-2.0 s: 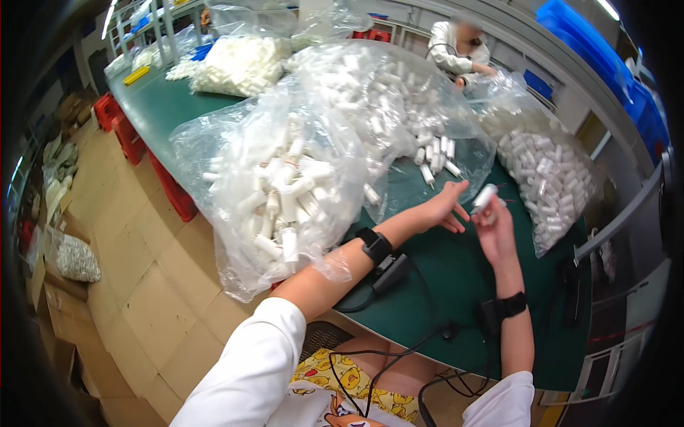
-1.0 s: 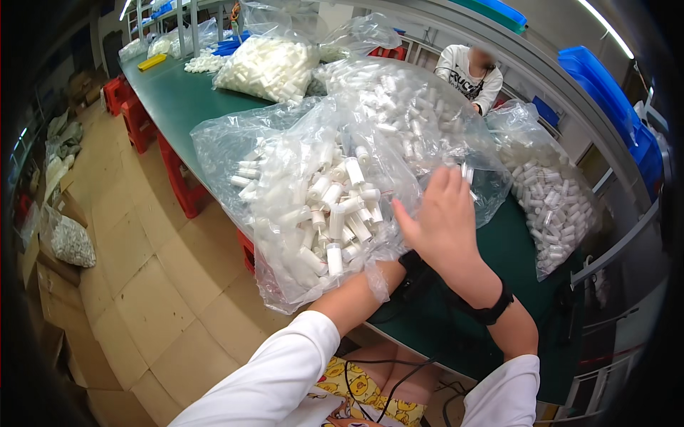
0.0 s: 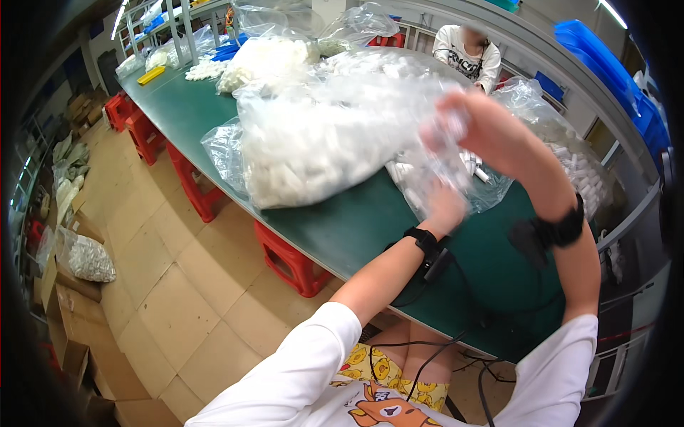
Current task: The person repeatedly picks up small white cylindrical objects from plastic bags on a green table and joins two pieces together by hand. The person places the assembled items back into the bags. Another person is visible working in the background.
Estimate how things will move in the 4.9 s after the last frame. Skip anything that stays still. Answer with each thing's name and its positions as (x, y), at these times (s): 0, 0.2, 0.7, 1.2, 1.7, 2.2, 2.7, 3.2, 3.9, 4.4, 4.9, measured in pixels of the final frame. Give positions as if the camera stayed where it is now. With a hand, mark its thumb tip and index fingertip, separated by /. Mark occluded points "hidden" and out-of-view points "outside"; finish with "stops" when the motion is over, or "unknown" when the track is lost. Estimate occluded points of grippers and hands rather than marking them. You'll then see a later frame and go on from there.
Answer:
clear plastic bag of white cylinders: (321, 144) (323, 166) (328, 167) (339, 160) stops
white cylinder with wire leads: hidden hidden hidden hidden hidden hidden (446, 162) (449, 185) (465, 198) (470, 199) (476, 200)
white cylinder with wire leads: hidden hidden hidden hidden hidden (451, 162) (455, 165) (476, 196) (496, 219) stops
left hand: (458, 199)/(447, 177) (460, 196)/(462, 193) (460, 189)/(455, 177) (457, 195)/(450, 184) (445, 190)/(442, 180) (447, 182)/(445, 180) (442, 174)/(437, 167) (452, 196)/(451, 177) (474, 188)/(478, 200) (489, 204)/(482, 211) (495, 195)/(489, 203)
right hand: (440, 99)/(431, 119) (456, 209)/(473, 239) (354, 121)/(379, 119) (468, 110)/(464, 120) (449, 179)/(462, 173) (450, 164)/(454, 157) (451, 171)/(453, 160) (476, 193)/(474, 188) (499, 212)/(493, 210) (499, 209)/(488, 208) (502, 206)/(493, 210)

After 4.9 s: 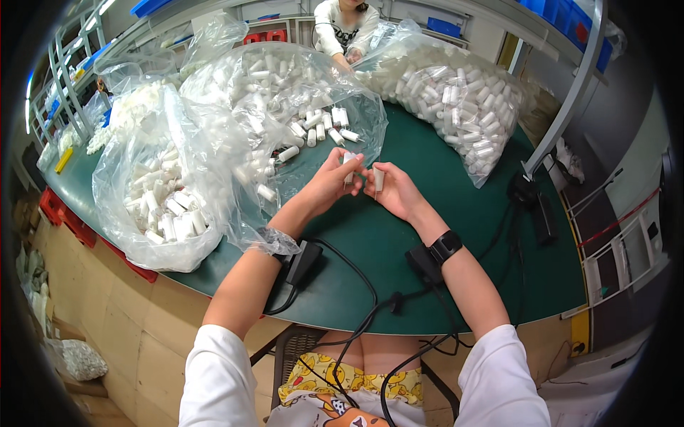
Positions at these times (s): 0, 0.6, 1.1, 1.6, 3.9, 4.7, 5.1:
white cylinder with wire leads: hidden hidden hidden hidden hidden (354, 157) (352, 179)
white cylinder with wire leads: (336, 136) (336, 136) (336, 136) (336, 136) (348, 137) (393, 176) (395, 191)
left hand: (358, 152)/(357, 164) (355, 158)/(356, 164) (350, 152)/(349, 163) (352, 150)/(371, 157) (304, 165)/(300, 146) (351, 156)/(357, 148) (362, 163)/(369, 169)
right hand: (379, 161)/(369, 169) (382, 161)/(377, 175) (384, 160)/(379, 171) (383, 153)/(361, 160) (341, 131)/(348, 130) (396, 165)/(384, 164) (398, 173)/(389, 190)

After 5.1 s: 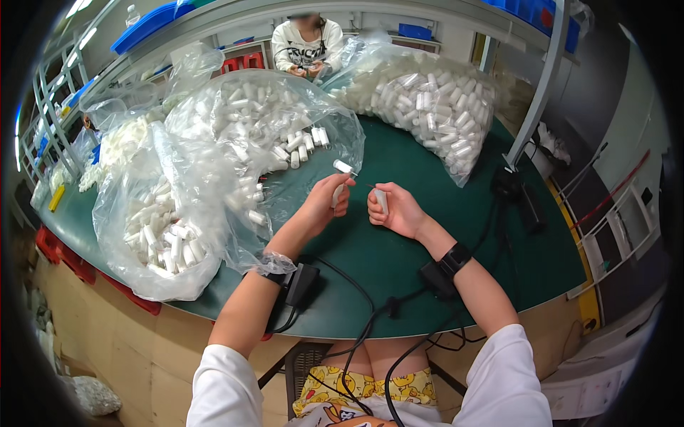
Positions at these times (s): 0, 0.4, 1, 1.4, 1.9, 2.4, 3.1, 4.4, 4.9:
white cylinder with wire leads: (338, 194) (336, 196) (333, 198) (331, 198) (330, 197) (337, 191) (344, 189) (353, 194) (261, 187)
white cylinder with wire leads: (381, 201) (382, 199) (385, 197) (386, 196) (386, 194) (387, 193) (382, 196) (383, 198) (274, 184)
left hand: (345, 178)/(352, 183) (338, 183)/(339, 182) (340, 177)/(341, 184) (336, 186)/(339, 181) (337, 179)/(338, 185) (339, 179)/(341, 177) (341, 173)/(362, 175) (339, 165)/(357, 182) (344, 180)/(348, 173)
right hand: (381, 183)/(374, 200) (375, 186)/(369, 191) (380, 176)/(378, 195) (373, 187)/(384, 202) (380, 185)/(391, 201) (385, 174)/(379, 189) (387, 173)/(372, 189) (373, 192)/(365, 191) (247, 158)/(255, 170)

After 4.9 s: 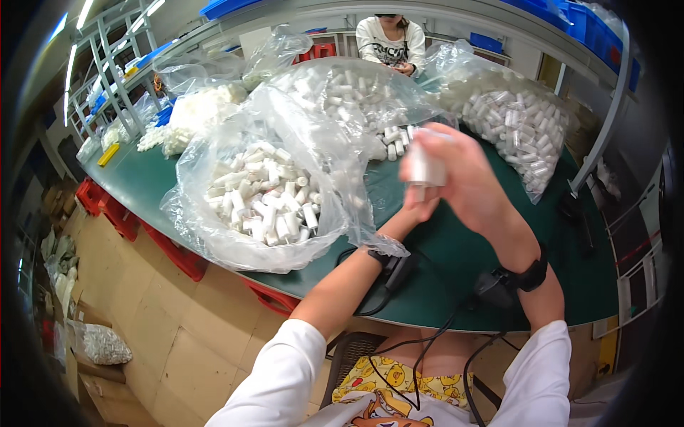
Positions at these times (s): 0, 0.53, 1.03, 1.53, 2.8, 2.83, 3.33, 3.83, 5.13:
white cylinder with wire leads: (441, 165) (440, 164) (439, 163) hidden (462, 185) (457, 188) (476, 210) (477, 206) (483, 206)
white cylinder with wire leads: hidden hidden hidden hidden (439, 184) (435, 186) (453, 200) (454, 193) (456, 195)
left hand: (446, 180)/(448, 174) (415, 178)/(410, 166) (400, 182)/(389, 172) (413, 187)/(403, 173) (434, 174)/(442, 178) (434, 174)/(442, 180) (459, 187)/(458, 201) (462, 179)/(461, 191) (458, 177)/(468, 188)
right hand: (418, 139)/(409, 151) (380, 90)/(368, 101) (436, 167)/(442, 158) (377, 151)/(378, 145) (460, 179)/(453, 178) (460, 182)/(453, 182) (481, 195)/(472, 210) (485, 194)/(470, 201) (496, 184)/(477, 201)

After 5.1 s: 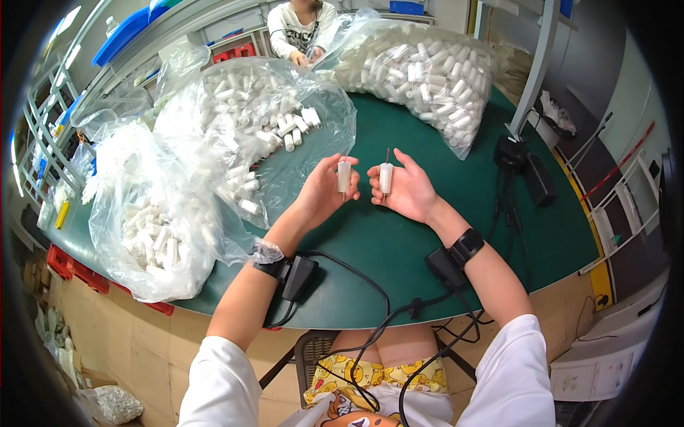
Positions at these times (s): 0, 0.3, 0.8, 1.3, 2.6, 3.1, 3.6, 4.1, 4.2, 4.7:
white cylinder with wire leads: (386, 178) (383, 176) (383, 177) (381, 175) (377, 177) (381, 185) (378, 192) (357, 170) (355, 145) hidden
white cylinder with wire leads: (343, 176) (344, 176) (339, 176) (339, 171) (337, 175) (334, 178) (328, 184) (343, 178) (343, 153) hidden
left hand: (340, 157)/(356, 165) (342, 160)/(360, 167) (331, 156)/(348, 172) (335, 152)/(353, 160) (330, 157)/(353, 165) (337, 160)/(350, 170) (339, 166)/(345, 166) (315, 139)/(347, 155) (327, 136)/(338, 147) (301, 161)/(288, 148)
right hand: (395, 150)/(375, 175) (389, 154)/(374, 171) (385, 161)/(375, 176) (383, 166)/(375, 172) (383, 167)/(368, 169) (385, 165)/(373, 175) (376, 177)/(367, 179) (342, 174)/(341, 168) (340, 151)/(344, 141) (126, 202)/(145, 189)

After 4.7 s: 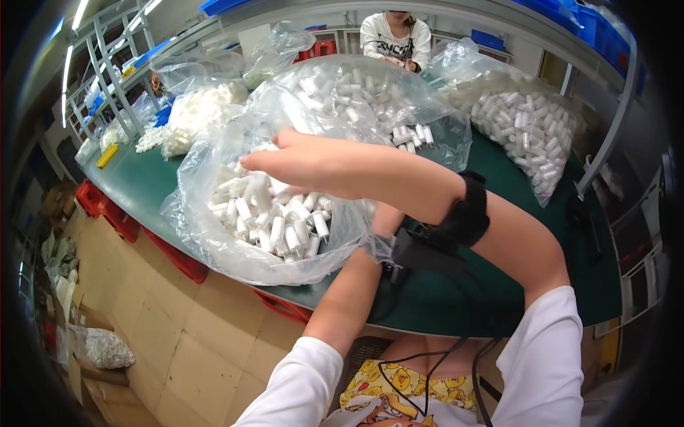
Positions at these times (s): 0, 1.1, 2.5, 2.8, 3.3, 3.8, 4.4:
white cylinder with wire leads: hidden hidden (448, 167) (470, 205) (465, 186) (460, 193) (457, 202)
white cylinder with wire leads: hidden hidden hidden hidden (480, 204) (491, 209) (492, 216)
left hand: (413, 174)/(403, 158) (409, 188)/(400, 176) (440, 190)/(449, 157) (464, 217)/(477, 201) (468, 195)/(463, 197) (460, 184)/(470, 191) (468, 188)/(460, 203)
right hand: (257, 165)/(274, 157) (407, 162)/(414, 155) (437, 175)/(438, 178) (455, 210)/(463, 209) (485, 203)/(482, 206) (493, 203)/(485, 204) (490, 201)/(489, 214)

